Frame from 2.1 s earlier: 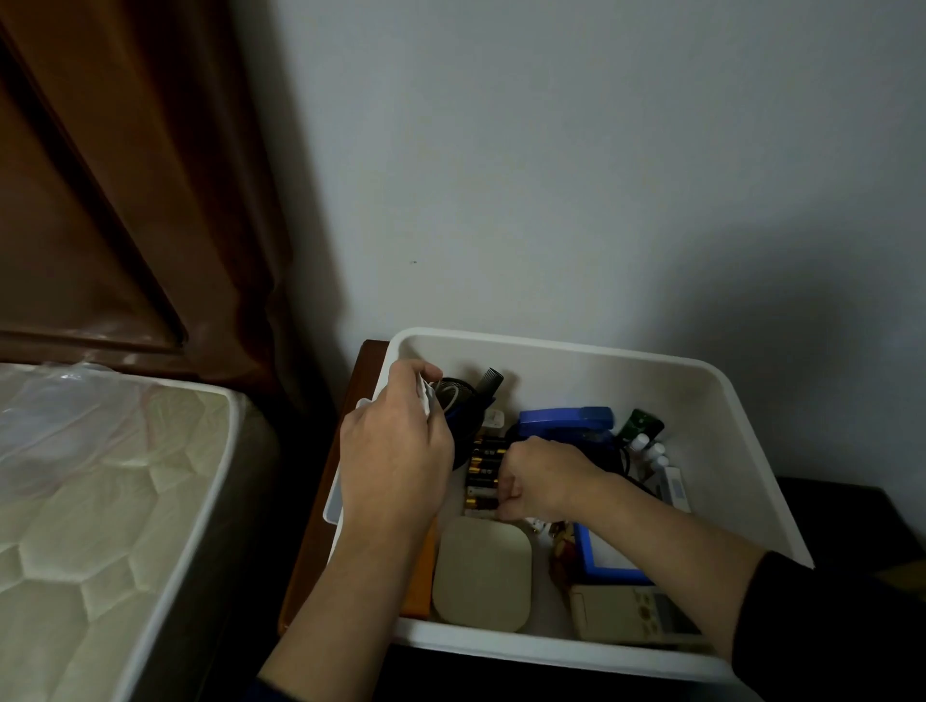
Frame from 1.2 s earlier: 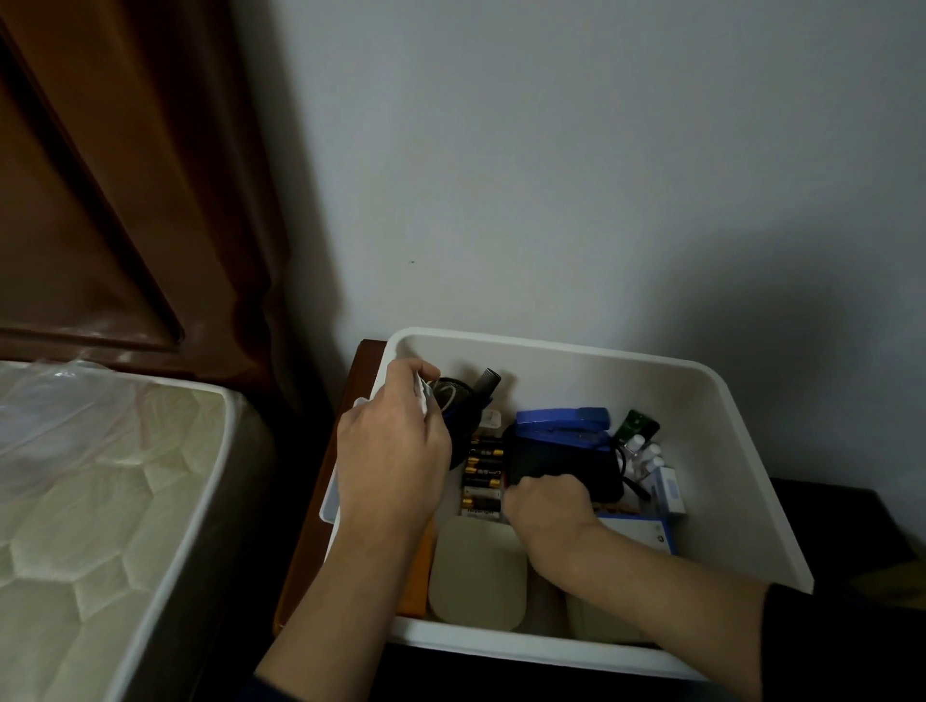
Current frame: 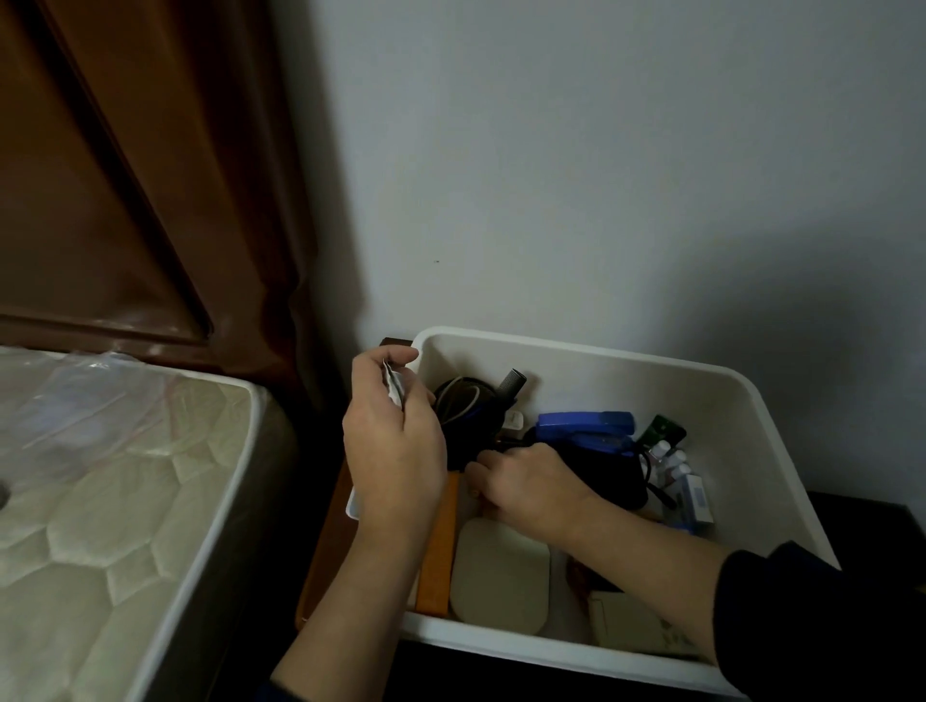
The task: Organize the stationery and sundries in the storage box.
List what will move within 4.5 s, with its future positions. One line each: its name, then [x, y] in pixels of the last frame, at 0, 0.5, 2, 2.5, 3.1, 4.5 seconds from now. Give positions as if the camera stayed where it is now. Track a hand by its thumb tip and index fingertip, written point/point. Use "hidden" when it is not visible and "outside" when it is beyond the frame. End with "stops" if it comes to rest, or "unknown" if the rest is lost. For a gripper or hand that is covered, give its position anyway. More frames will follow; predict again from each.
small silver-white sachet: [395, 385] [394, 388] [435, 389] [423, 389] [426, 387] [440, 390]
small silver-white sachet: [391, 385] [394, 386] [431, 389] [418, 389] [419, 387] [434, 390]
black and gold battery: [573, 532] [573, 532] hidden [486, 487] hidden [482, 504]
left hand: [405, 374]/[414, 353] [411, 380]/[418, 355] [442, 387]/[450, 364] [434, 383]/[441, 361] [434, 382]/[441, 360] [444, 375]/[451, 360]
right hand: [486, 494]/[478, 481] [536, 464]/[523, 461] [566, 503]/[555, 497] [489, 465]/[482, 460] [475, 477]/[480, 468] [495, 467]/[485, 470]

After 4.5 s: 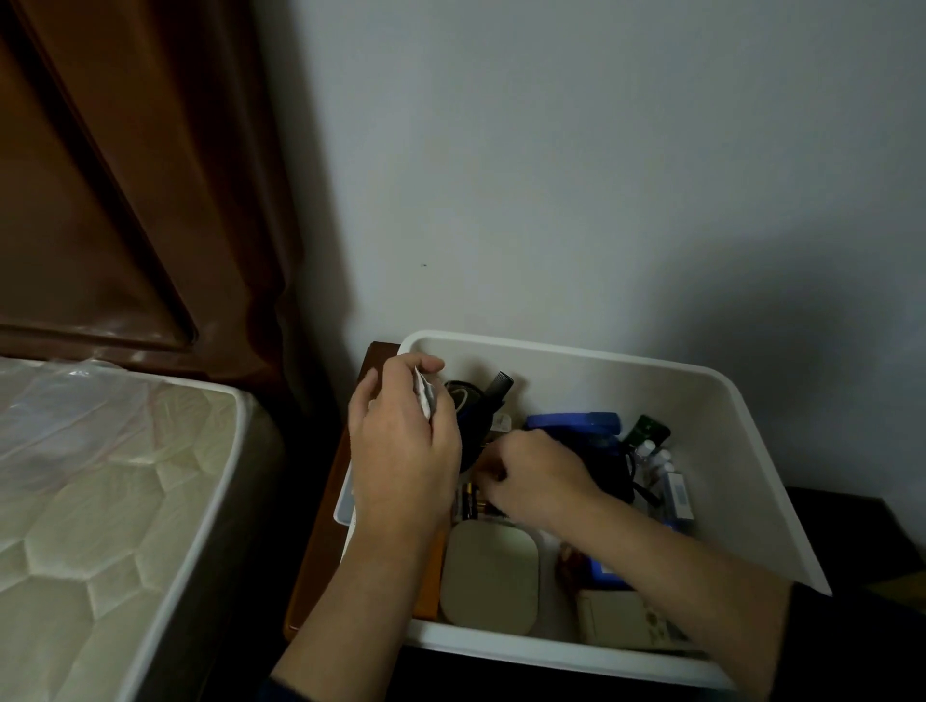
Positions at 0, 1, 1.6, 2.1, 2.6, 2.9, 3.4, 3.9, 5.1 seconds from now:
small silver-white sachet: [425, 394] [540, 466] [549, 507] [553, 521] [553, 521] [553, 521] [553, 521] hidden hidden
small silver-white sachet: [421, 394] [512, 480] [496, 447] [496, 457] [497, 466] [499, 471] [553, 501] [546, 520] [574, 572]
left hand: [431, 378]/[438, 363] [514, 420]/[520, 455] [486, 455]/[500, 437] [484, 470]/[500, 437] [488, 483]/[496, 432] [499, 492]/[500, 446] [504, 472]/[502, 479] [502, 472]/[503, 477] [464, 418]/[464, 465]
right hand: [483, 469]/[474, 472] [535, 450]/[527, 432] [542, 478]/[522, 465] [547, 488]/[528, 483] [543, 473]/[531, 482] [511, 478]/[507, 463] [537, 469]/[539, 469] [532, 494]/[537, 485] [627, 407]/[652, 470]

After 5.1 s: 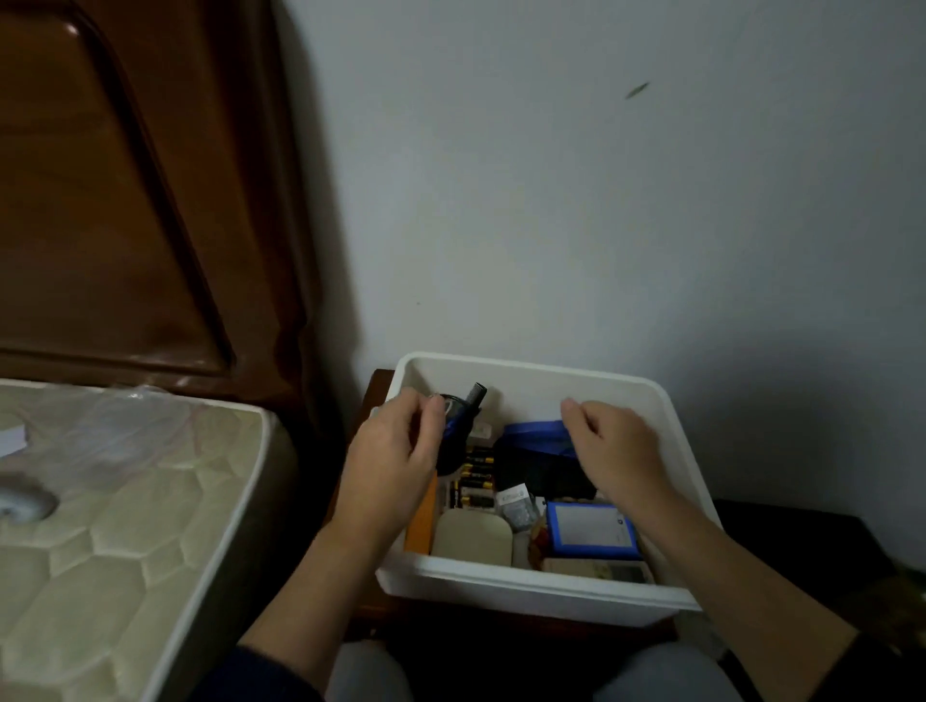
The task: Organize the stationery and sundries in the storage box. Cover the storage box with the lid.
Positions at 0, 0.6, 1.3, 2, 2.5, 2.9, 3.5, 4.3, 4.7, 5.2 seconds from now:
white storage box lid with gray handle: hidden hidden hidden hidden hidden [567, 465] [572, 480] [540, 470] [537, 464] [543, 469]
left hand: [439, 400]/[439, 434] outside outside unknown
right hand: [568, 402]/[589, 449] [264, 505]/[270, 519] outside unknown

